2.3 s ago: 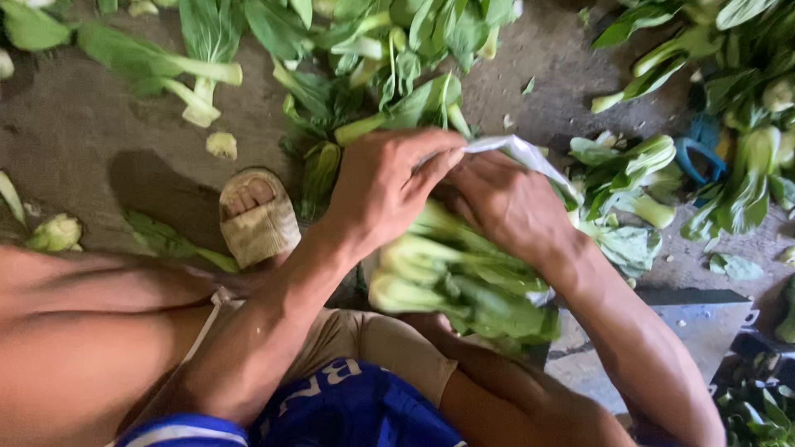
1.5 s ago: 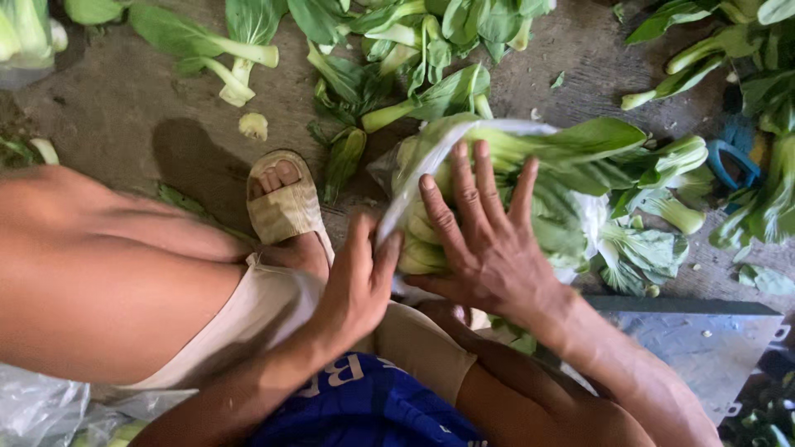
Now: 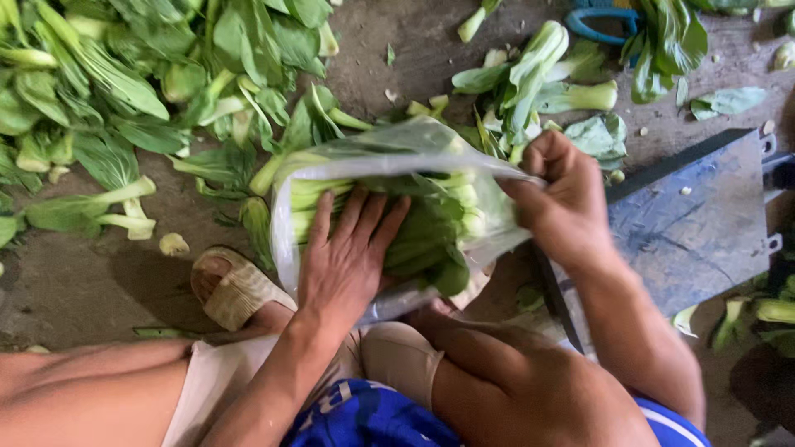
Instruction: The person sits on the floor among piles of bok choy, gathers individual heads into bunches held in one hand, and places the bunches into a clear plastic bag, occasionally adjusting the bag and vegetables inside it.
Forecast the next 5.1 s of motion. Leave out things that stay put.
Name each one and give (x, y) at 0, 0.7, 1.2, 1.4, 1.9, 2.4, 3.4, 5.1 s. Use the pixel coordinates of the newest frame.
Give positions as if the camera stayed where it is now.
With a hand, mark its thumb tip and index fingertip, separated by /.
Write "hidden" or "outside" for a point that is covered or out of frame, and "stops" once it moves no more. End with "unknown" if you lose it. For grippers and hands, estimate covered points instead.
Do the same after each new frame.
clear plastic bag of bok choy: (397, 217) (392, 247) (388, 219) stops
bunch of bok choy: (385, 223) (403, 237) stops
bunch of bok choy: (532, 75) (515, 69) (485, 98) (487, 69) outside outside outside outside
left hand: (374, 240)/(400, 187) (442, 190)/(426, 133) (495, 94)/(448, 27) (529, 117)/(502, 23) (402, 41)/outside outside outside outside
right hand: (489, 179)/(514, 170) (498, 81)/(554, 40) (636, 22)/outside (613, 76)/(638, 41) (360, 158)/outside outside outside outside

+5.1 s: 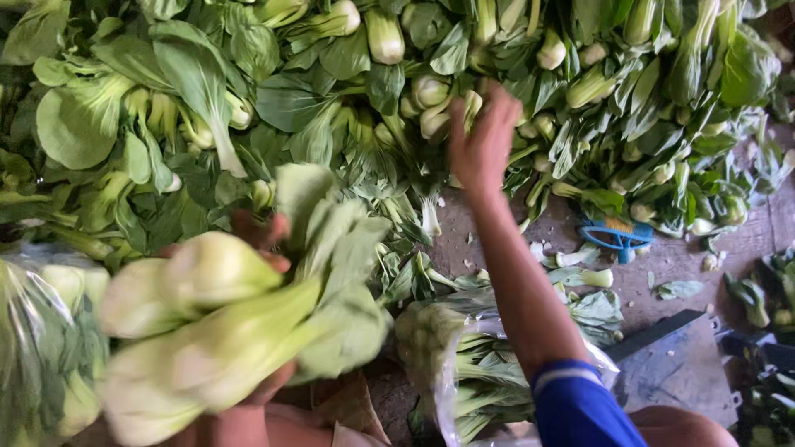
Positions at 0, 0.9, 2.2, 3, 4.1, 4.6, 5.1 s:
bunch of bok choy: (230, 323) (320, 269) (295, 276) (209, 271) (284, 266) (464, 306) (514, 412)
left hand: (238, 362)/(215, 237) (318, 256)/(310, 184) (347, 349)/(357, 271) (296, 402)/(330, 312) (326, 354)/(339, 275) unknown
right hand: (437, 124)/(460, 101) (483, 56)/(497, 39) (410, 134)/(418, 92) outside (551, 58)/(562, 26) (500, 310)/(548, 273) outside/(518, 419)

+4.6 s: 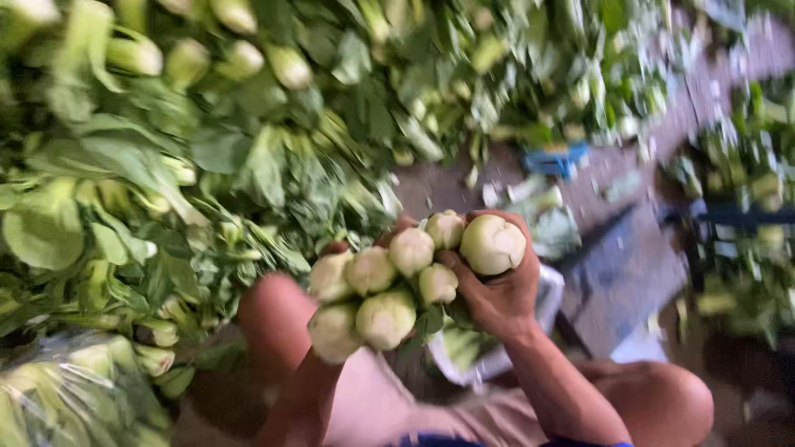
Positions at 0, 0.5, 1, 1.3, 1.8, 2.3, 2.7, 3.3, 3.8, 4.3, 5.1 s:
clear plastic bag of bok choy: (491, 329) (491, 329) (491, 329) (491, 329) (486, 306) (468, 304) (482, 311) (485, 303) (459, 305) (463, 310) (475, 312)
bunch of bok choy: (397, 279) (461, 336) (497, 366) (534, 357) (487, 323) (511, 330) (506, 326) (500, 321) (484, 316) (483, 305) (483, 305)
right hand: (444, 262)/(474, 220) (506, 377)/(489, 333) (489, 373)/(488, 316) (529, 376)/(516, 316) (522, 283)/(522, 277) (529, 289)/(538, 295) (530, 295)/(544, 300) (537, 289)/(551, 288) (481, 381)/(489, 375) (492, 409)/(492, 396) (539, 306)/(544, 287)

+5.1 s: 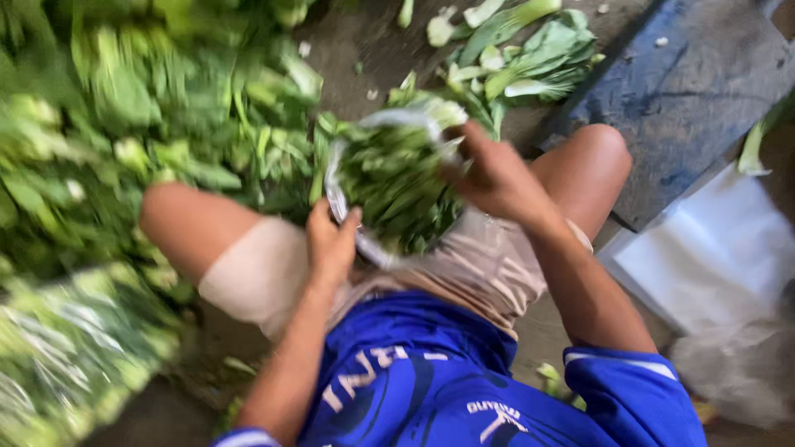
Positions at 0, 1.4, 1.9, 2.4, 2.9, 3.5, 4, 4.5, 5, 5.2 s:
clear plastic bag of bok choy: (395, 180) (296, 157) stops
bunch of bok choy: hidden hidden outside outside (142, 86) (87, 141) (62, 165) (76, 120) (101, 111) (84, 135)
left hand: (350, 208)/(339, 202) (253, 114)/(243, 81) (247, 123)/(239, 101) (230, 114)/(221, 92) (131, 101)/(136, 61) (126, 134)/(93, 120) (89, 149)/(80, 144) (99, 115)/(87, 94) (163, 143)/(136, 105) (150, 169)/(111, 112)
right hand: (453, 153)/(458, 123) (241, 48)/(236, 32) outside outside (157, 108)/(114, 55) outside outside (130, 52)/outside (97, 138)/(77, 32) (63, 167)/(76, 59)

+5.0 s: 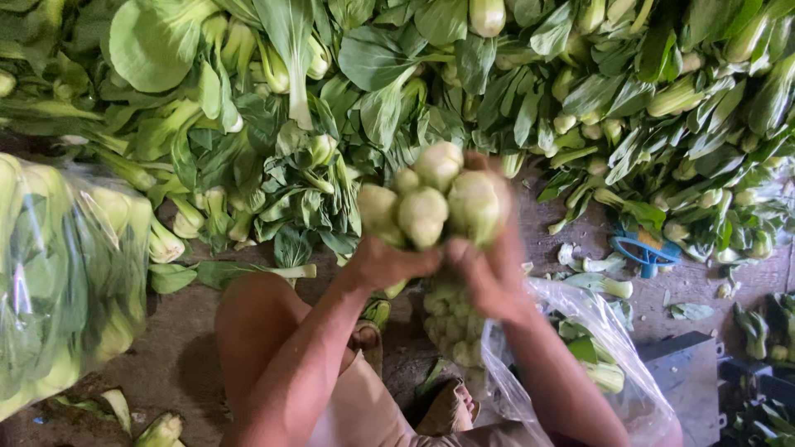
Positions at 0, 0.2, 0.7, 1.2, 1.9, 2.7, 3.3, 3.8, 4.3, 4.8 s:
bunch of bok choy: (431, 201) (412, 210) (287, 169) (224, 207) (178, 206) (277, 208) (348, 240) (298, 244) (310, 217) (506, 388)
left hand: (440, 253)/(441, 208) (435, 277)/(425, 200) (327, 203)/(310, 163) (247, 220)/(233, 192) (194, 211)/(195, 183) (327, 251)/(318, 209) (363, 283)/(358, 245) (299, 262)/(300, 235) (314, 230)/(318, 206) (432, 369)/(429, 332)
right hand: (460, 248)/(493, 165) (453, 268)/(463, 167) (312, 251)/(316, 138) (325, 166)/(345, 151) (449, 161)/(452, 148) (402, 193)/(430, 163) (421, 247)/(425, 171) (403, 56)/(410, 65) (484, 178)/(493, 153) (521, 405)/(542, 331)

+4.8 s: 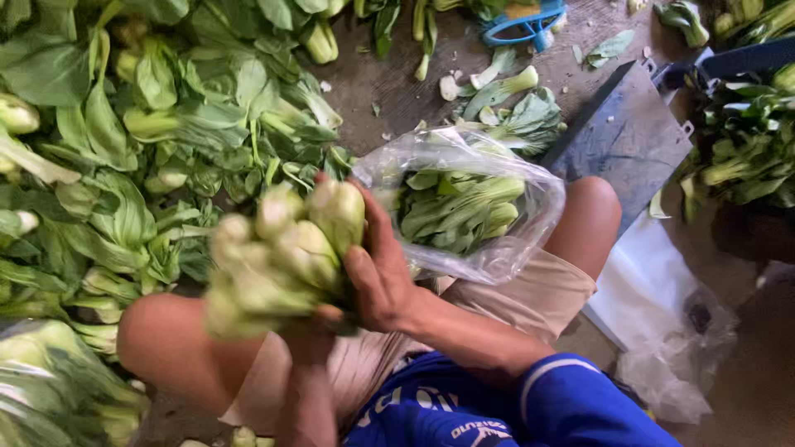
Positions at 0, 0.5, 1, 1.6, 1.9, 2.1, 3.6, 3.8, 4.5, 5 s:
clear plastic bag of bok choy: (457, 202) (457, 202) (412, 199) (442, 177) (444, 180) (453, 172) (429, 160) (441, 185) (445, 215) (450, 217)
bunch of bok choy: (288, 258) (465, 225) (478, 154) (437, 196) (439, 200) (453, 172) (452, 162) (458, 186) (460, 228) (461, 219)
left hand: (319, 269)/(317, 238) (471, 304)/(459, 266) (363, 213)/(364, 208) (391, 129)/(383, 123) (395, 123)/(393, 119) (397, 124)/(395, 123) (467, 249)/(447, 229) (452, 273)/(433, 247) (415, 291)/(373, 249) (395, 155)/(400, 153)
right hand: (344, 257)/(350, 177) (473, 283)/(478, 176) (475, 212)/(512, 97) (420, 181)/(396, 137) (415, 158)/(402, 131) (390, 200)/(377, 147) (439, 260)/(433, 250) (458, 277)/(452, 266) (413, 251)/(413, 195) (405, 236)/(394, 197)

